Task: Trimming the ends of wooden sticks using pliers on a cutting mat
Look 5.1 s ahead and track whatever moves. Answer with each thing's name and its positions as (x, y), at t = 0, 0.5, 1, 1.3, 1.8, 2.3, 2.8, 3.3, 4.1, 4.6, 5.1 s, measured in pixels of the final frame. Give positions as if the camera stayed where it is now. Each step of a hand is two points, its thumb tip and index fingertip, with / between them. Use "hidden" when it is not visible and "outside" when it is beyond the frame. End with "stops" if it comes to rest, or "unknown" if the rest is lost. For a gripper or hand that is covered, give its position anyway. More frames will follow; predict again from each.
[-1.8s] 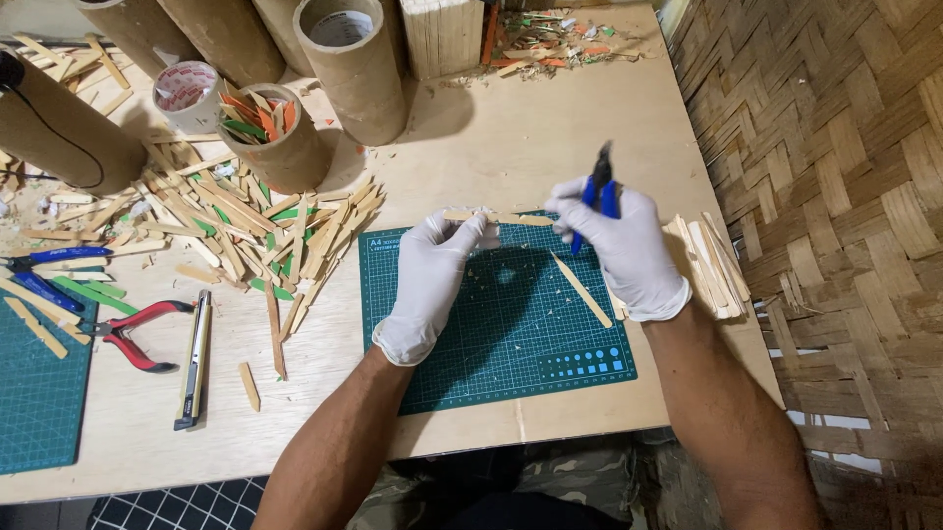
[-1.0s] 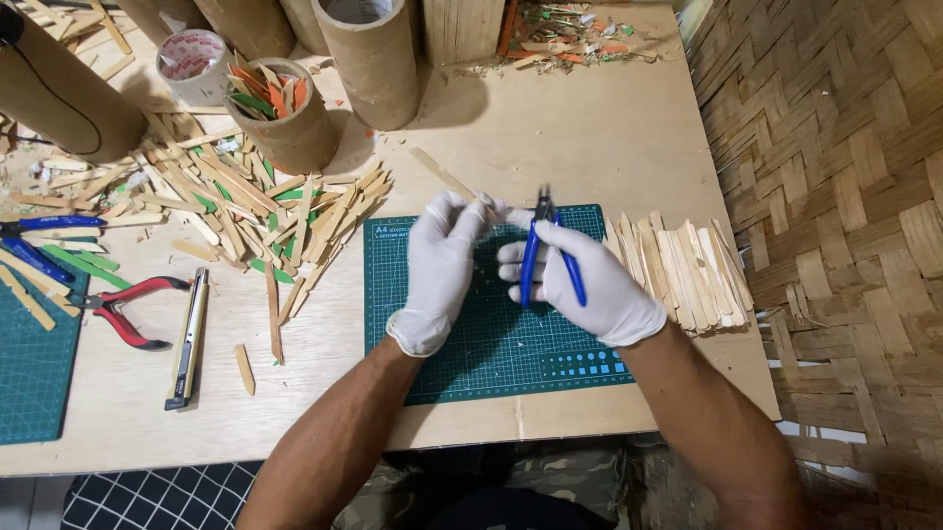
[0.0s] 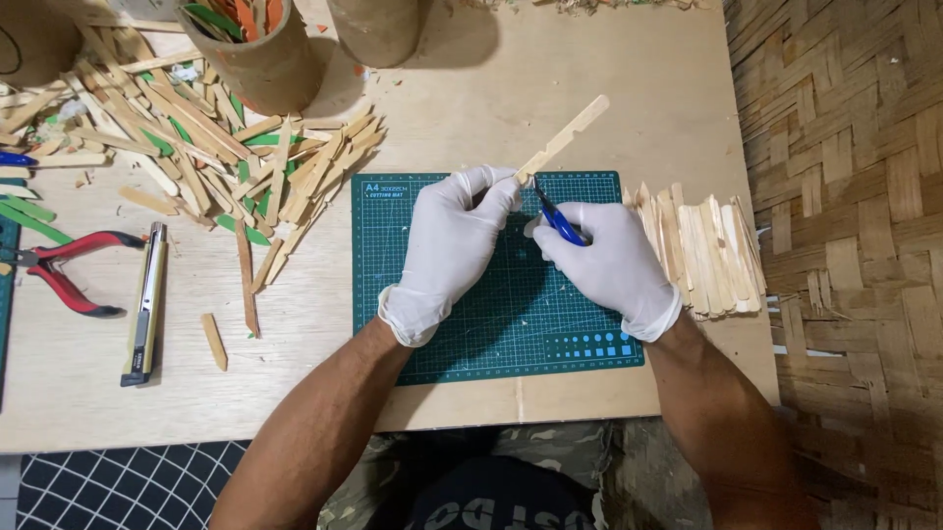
blue-handled cutting pliers: (554, 216) (549, 216) (546, 217) (545, 218) (550, 219) (552, 219) (609, 182) (606, 184) (558, 222) stops
notched pointed wooden stick: (560, 141) (564, 144) (562, 146) (561, 144) (562, 144) (561, 142) (556, 131) (588, 169) (553, 140) stops
left hand: (517, 183)/(527, 178) (523, 186)/(536, 180) (522, 187)/(535, 186) (519, 188)/(531, 187) (519, 194)/(526, 180) (520, 193)/(526, 179) (514, 184)/(519, 172) (557, 216)/(553, 191) (521, 196)/(522, 175) stops
right hand: (536, 231)/(535, 251) (539, 236)/(543, 261) (539, 235)/(541, 264) (539, 232)/(543, 268) (533, 218)/(556, 269) (527, 217)/(553, 270) (560, 202)/(552, 194) (545, 205)/(549, 198) (534, 222)/(533, 224) (539, 227)/(545, 252) (538, 227)/(540, 254)

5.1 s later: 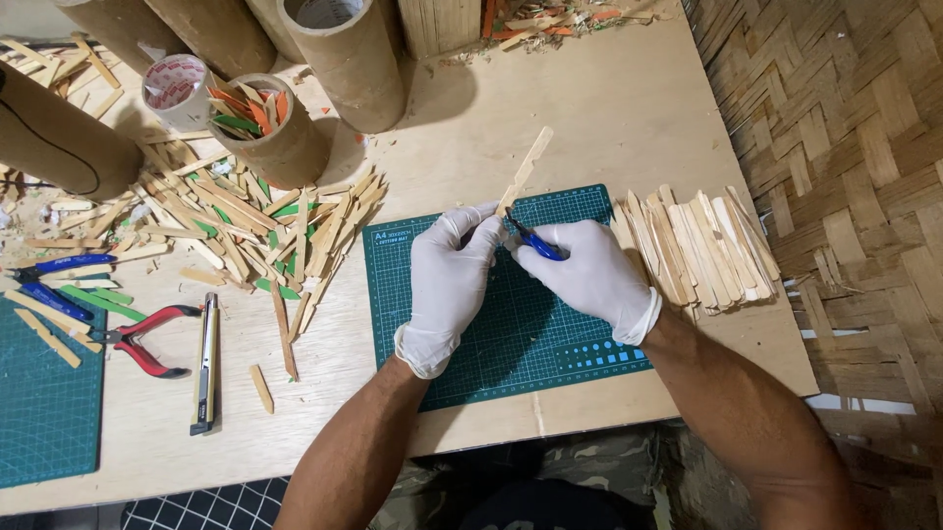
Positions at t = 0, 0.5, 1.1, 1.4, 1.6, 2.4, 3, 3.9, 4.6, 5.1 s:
blue-handled cutting pliers: (533, 240) (534, 241) (527, 245) (557, 218) (628, 170) (611, 180) (617, 179) (539, 230) (533, 239) (534, 239)
notched pointed wooden stick: (525, 171) (523, 171) (516, 165) (516, 163) (535, 182) (536, 205) (509, 192) (505, 159) (530, 168) (531, 171)
left hand: (498, 221)/(498, 207) (503, 224)/(502, 210) (495, 217)/(496, 199) (495, 216)/(496, 200) (511, 228)/(513, 212) (509, 221)/(505, 209) (490, 211)/(449, 158) (501, 210)/(491, 187) (509, 218)/(512, 214) (514, 220)/(513, 214)
right hand: (522, 246)/(528, 271) (520, 243)/(551, 285) (514, 264)/(532, 286) (535, 230)/(532, 241) (583, 186)/(572, 176) (557, 196)/(563, 193) (571, 188)/(575, 190) (516, 244)/(534, 269) (523, 247)/(525, 265) (528, 248)/(526, 263)

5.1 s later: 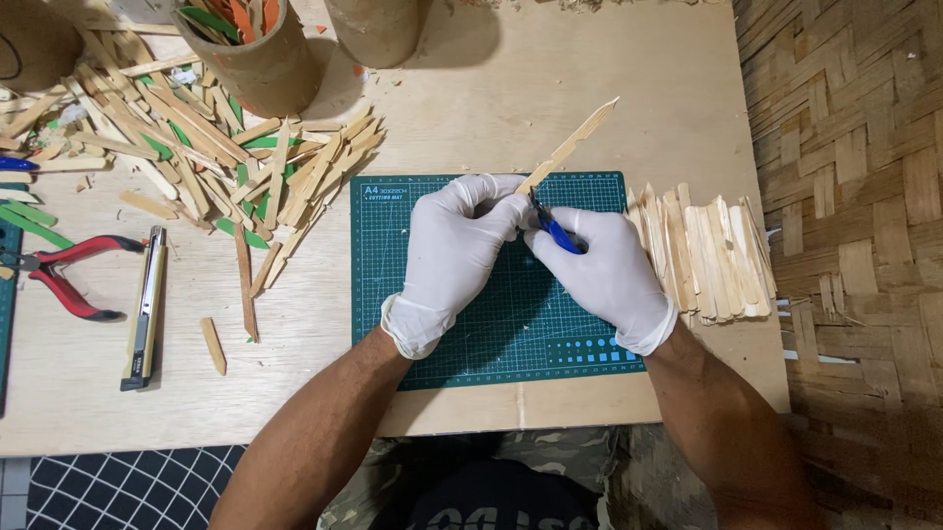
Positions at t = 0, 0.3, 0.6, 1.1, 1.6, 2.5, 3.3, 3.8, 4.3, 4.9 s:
blue-handled cutting pliers: (550, 224) (550, 225) (552, 226) (551, 224) (554, 226) (551, 224) (551, 227) (552, 227) (550, 223) (678, 155)
notched pointed wooden stick: (566, 147) (564, 146) (564, 146) (562, 142) (567, 144) (563, 142) (565, 143) (562, 142) (554, 135) (568, 194)
left hand: (536, 200)/(536, 192) (535, 198)/(537, 187) (532, 199)/(530, 181) (530, 200)/(513, 160) (531, 202)/(520, 170) (539, 201)/(525, 164) (543, 203)/(528, 170) (539, 204)/(524, 167) (536, 204)/(520, 164) (541, 229)/(531, 190)
right hand: (541, 233)/(536, 248) (543, 233)/(536, 252) (547, 231)/(542, 256) (539, 229)/(533, 240) (542, 229)/(538, 209) (539, 227)/(536, 203) (542, 229)/(534, 227) (545, 225)/(554, 260) (546, 228)/(552, 260) (624, 150)/(623, 161)

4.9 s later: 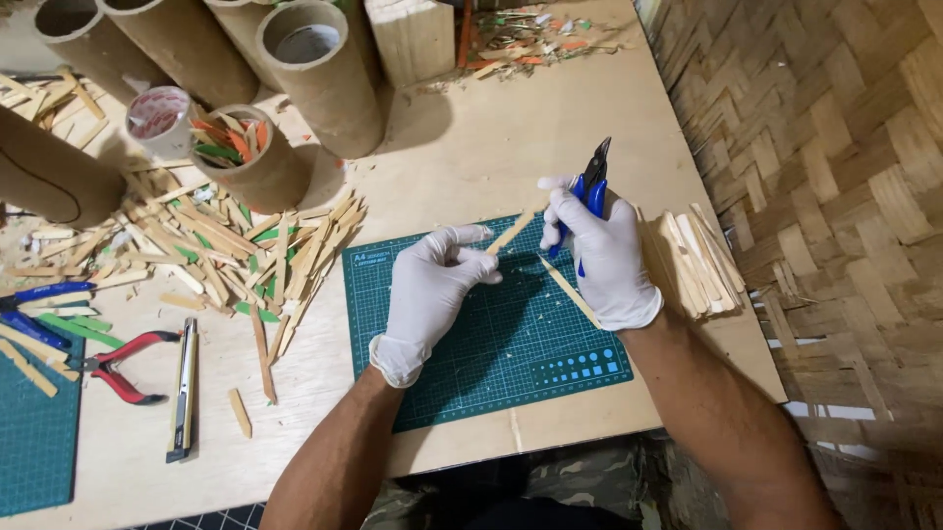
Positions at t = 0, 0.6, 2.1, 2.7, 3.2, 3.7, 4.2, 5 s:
blue-handled cutting pliers: (591, 184) (617, 181) (566, 216) (575, 200) (656, 183) (661, 216) (576, 210) (631, 170)
notched pointed wooden stick: (513, 231) (531, 217) (471, 225) (511, 225) (454, 212) (443, 215) (445, 216) (471, 229)
left hand: (499, 265)/(487, 233) (376, 191)/(393, 164) (488, 236)/(483, 229) (475, 231)/(420, 169) (459, 225)/(468, 228) (452, 216)/(456, 223) (456, 218)/(461, 223) (479, 236)/(490, 225)
right hand: (546, 189)/(549, 197) (569, 181)/(577, 182) (520, 220)/(520, 216) (538, 217)/(540, 213) (629, 209)/(625, 199) (640, 239)/(642, 238) (588, 231)/(591, 226) (614, 205)/(613, 200)

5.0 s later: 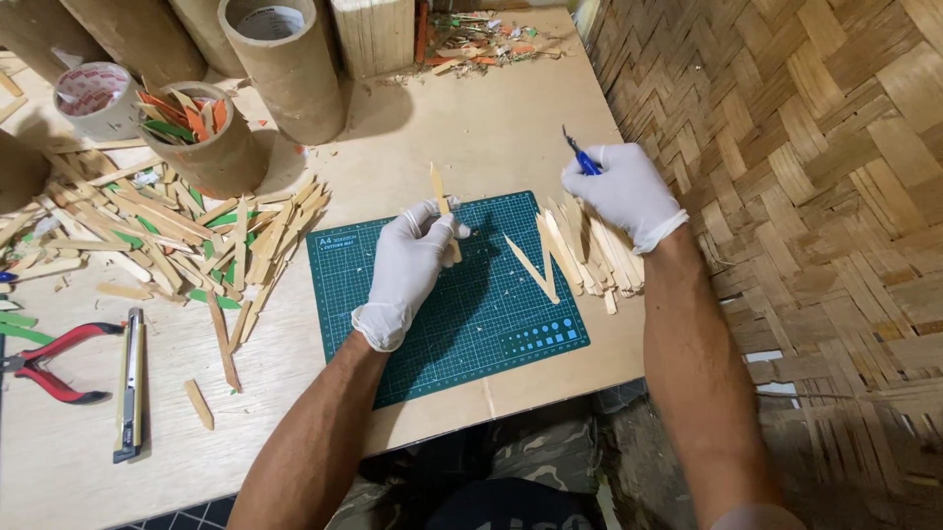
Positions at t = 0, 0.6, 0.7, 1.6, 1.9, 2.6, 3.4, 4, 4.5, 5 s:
blue-handled cutting pliers: (584, 159) (511, 197) (507, 207) (512, 200) (508, 206) (510, 210) (527, 188) (507, 213) (510, 209) (553, 180)
notched pointed wooden stick: (443, 211) (466, 230) (468, 226) (471, 224) hidden hidden (484, 235) (479, 234) (475, 234) (502, 205)
plain wooden stick: hidden (478, 240) (475, 239) (476, 226) hidden hidden (486, 237) (481, 236) (477, 235) (504, 207)
left hand: (452, 216)/(462, 207) (476, 236)/(480, 227) (478, 241)/(478, 229) (478, 240)/(472, 224) (478, 242)/(474, 228) (484, 253)/(485, 234) (502, 252)/(507, 258) (485, 254)/(488, 234) (478, 256)/(481, 234) (491, 251)/(478, 220)
right hand: (570, 190)/(569, 186) (476, 207)/(480, 199) (473, 216)/(477, 207) (475, 209)/(479, 199) (475, 219)/(480, 202) (482, 221)/(486, 209) (493, 196)/(495, 192) (476, 218)/(488, 209) (469, 217)/(480, 206) (508, 185)/(516, 185)

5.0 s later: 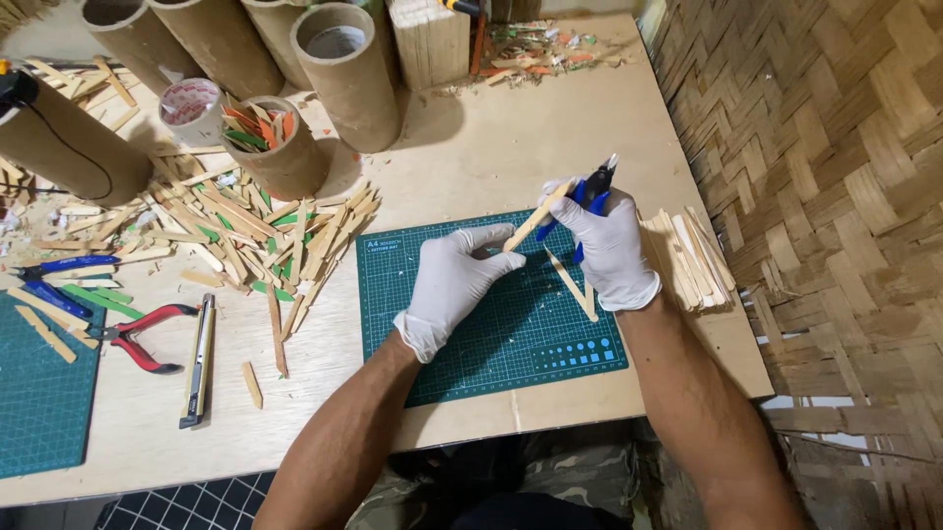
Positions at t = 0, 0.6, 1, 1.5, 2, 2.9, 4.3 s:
notched pointed wooden stick: (538, 216) (539, 227) (533, 227) (534, 231) (515, 229) (510, 209) (505, 206)
plain wooden stick: (539, 218) (540, 229) (535, 228) (536, 233) (517, 230) (510, 212) (506, 207)
left hand: (525, 261)/(515, 230) (539, 265)/(528, 227) (526, 247)/(531, 239) (520, 254)/(532, 243) (511, 240)/(515, 237) (505, 228)/(496, 202) (492, 237)/(501, 236)
right hand: (543, 197)/(552, 197) (552, 207)/(559, 200) (542, 214)/(546, 202) (547, 219)/(548, 210) (533, 208)/(538, 203) (553, 192)/(553, 191) (555, 185)/(533, 198)

